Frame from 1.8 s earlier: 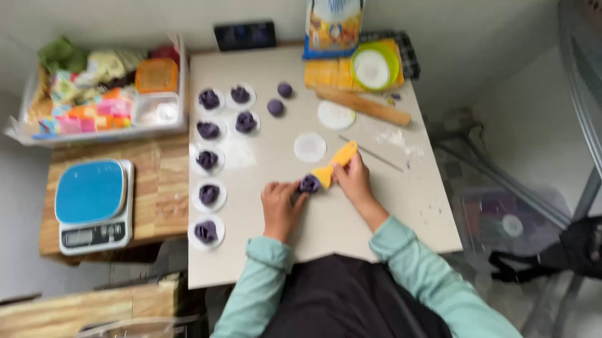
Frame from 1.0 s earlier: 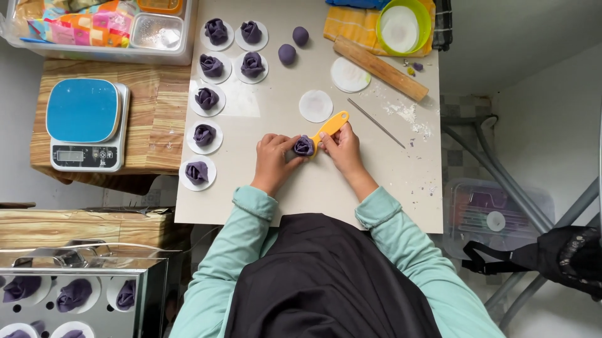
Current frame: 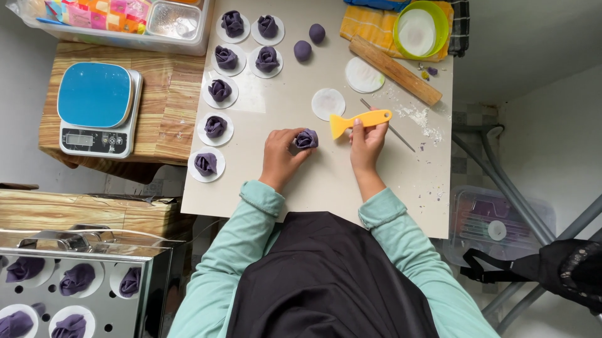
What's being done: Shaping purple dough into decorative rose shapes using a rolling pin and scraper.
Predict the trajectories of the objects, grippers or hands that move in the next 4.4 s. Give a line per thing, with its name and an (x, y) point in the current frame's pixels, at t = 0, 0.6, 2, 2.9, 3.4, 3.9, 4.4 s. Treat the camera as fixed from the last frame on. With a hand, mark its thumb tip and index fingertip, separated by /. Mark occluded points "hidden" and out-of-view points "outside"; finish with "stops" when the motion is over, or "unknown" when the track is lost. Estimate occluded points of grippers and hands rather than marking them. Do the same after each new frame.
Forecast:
purple dough rose: (306, 140) (318, 114) (322, 126) (322, 126) (320, 125) (271, 102) (256, 94)
round white paper liner: (328, 104) (328, 104) (325, 129) (322, 131) (321, 130) (274, 107) (259, 98)
left hand: (311, 150)/(305, 130) (319, 126)/(316, 106) (320, 144)/(311, 135) (319, 140)/(319, 122) (314, 140)/(307, 106) (273, 131)/(264, 115) (281, 125)/(260, 109)

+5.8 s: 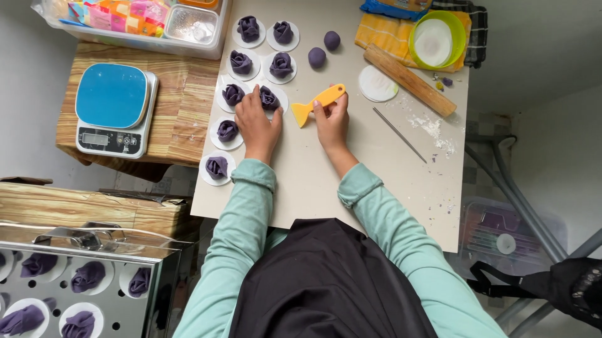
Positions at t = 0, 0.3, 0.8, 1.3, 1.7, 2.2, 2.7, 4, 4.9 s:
yellow plastic scraper: (318, 102) (311, 98) (310, 92) (315, 91) (306, 92) (316, 86) (325, 79) (330, 92) (393, 140)
left hand: (280, 112)/(257, 87) (280, 112)/(261, 91) (280, 111)/(263, 93) (280, 110)/(262, 93) (279, 111)/(262, 93) (279, 110)/(264, 91) (282, 112)/(269, 91) (289, 131)/(267, 108) (290, 131)/(285, 124)
right hand: (319, 102)/(334, 87) (315, 99)/(330, 84) (313, 97)/(329, 83) (319, 94)/(335, 77) (313, 97)/(328, 79) (317, 96)/(333, 77) (312, 96)/(328, 78) (317, 99)/(335, 84) (377, 137)/(377, 114)

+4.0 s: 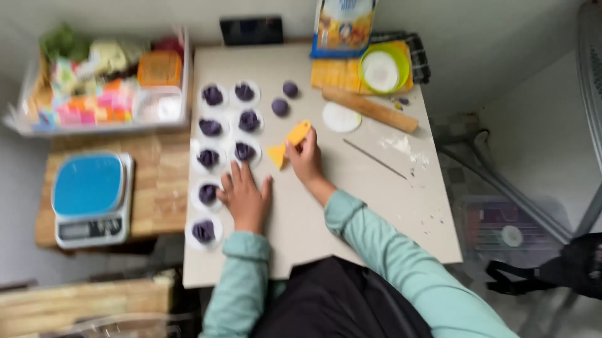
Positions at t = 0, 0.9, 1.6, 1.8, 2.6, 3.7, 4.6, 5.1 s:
yellow plastic scraper: (290, 143) (359, 171) (364, 178) stops
purple dough ball: (279, 107) (279, 107) (279, 107) (277, 105) (299, 161) (309, 185) (315, 194) (314, 191)
left hand: (269, 178)/(244, 162) (271, 178)/(264, 173) (270, 175)/(263, 174) (270, 175)/(263, 174) (297, 180)/(280, 178) (310, 182)/(306, 198) (309, 182)/(305, 200) (313, 186)/(306, 202)
right hand: (289, 143)/(303, 125) (354, 165)/(348, 143) (295, 119)/(285, 99) (273, 114)/(269, 98) (294, 169)/(303, 146) (316, 198)/(314, 190) (315, 199)/(316, 200) (318, 187)/(316, 198)

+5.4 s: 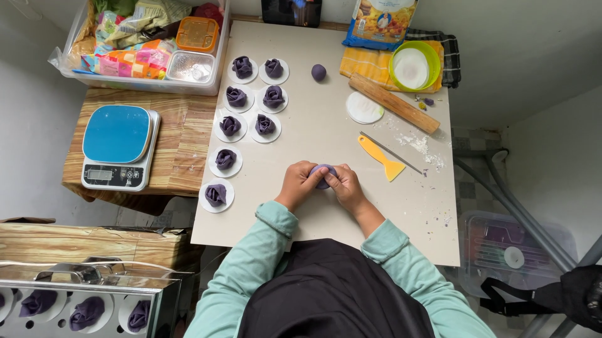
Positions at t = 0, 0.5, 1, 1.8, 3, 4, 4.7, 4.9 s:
right hand: (325, 173)/(327, 185) (329, 170)/(331, 183) (333, 171)/(334, 187) (328, 166)/(330, 184) (340, 164)/(337, 178) (332, 162)/(330, 179) (336, 166)/(334, 184) (325, 171)/(326, 182)

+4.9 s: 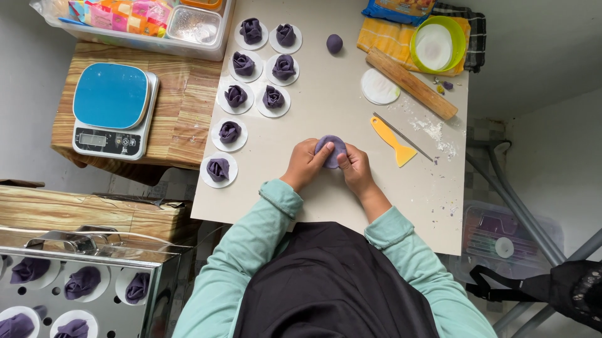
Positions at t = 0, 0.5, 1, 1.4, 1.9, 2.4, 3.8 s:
purple dough ball: (330, 152) (340, 149) (345, 151) (340, 154) (342, 148) (342, 160) (336, 148)
left hand: (330, 143)/(323, 160) (335, 146)/(328, 162) (341, 152)/(331, 166) (337, 148)/(328, 163) (340, 151)/(328, 162) (345, 160)/(334, 171) (334, 146)/(334, 145)
right hand: (338, 151)/(337, 163) (350, 143)/(346, 157) (354, 138)/(345, 150) (343, 142)/(338, 152) (357, 140)/(347, 148) (352, 142)/(343, 149) (345, 144)/(342, 136)

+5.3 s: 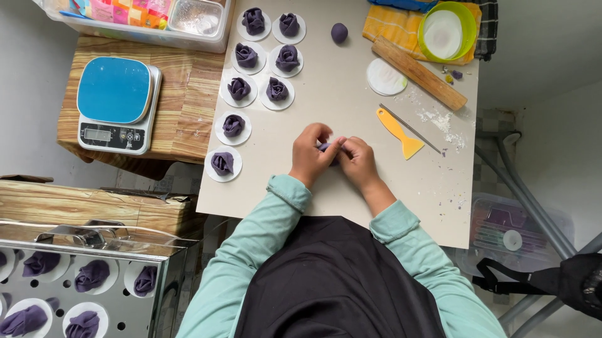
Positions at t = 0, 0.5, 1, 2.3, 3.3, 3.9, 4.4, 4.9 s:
purple dough ball: (330, 151) (333, 157) (330, 162) (335, 168) (357, 151) (357, 154) (351, 165) (352, 170)
left hand: (342, 138)/(330, 132) (332, 129)/(324, 151) (328, 125)/(320, 150) (344, 138)/(331, 149) (355, 153)/(345, 160) (359, 156)/(347, 164) (358, 160)/(351, 160) (359, 164)/(348, 168)
right hand: (333, 145)/(335, 154) (328, 157)/(334, 160) (326, 164)/(335, 167) (333, 150)/(340, 159) (381, 132)/(361, 147) (388, 133)/(360, 147) (365, 133)/(364, 155) (372, 132)/(364, 155)

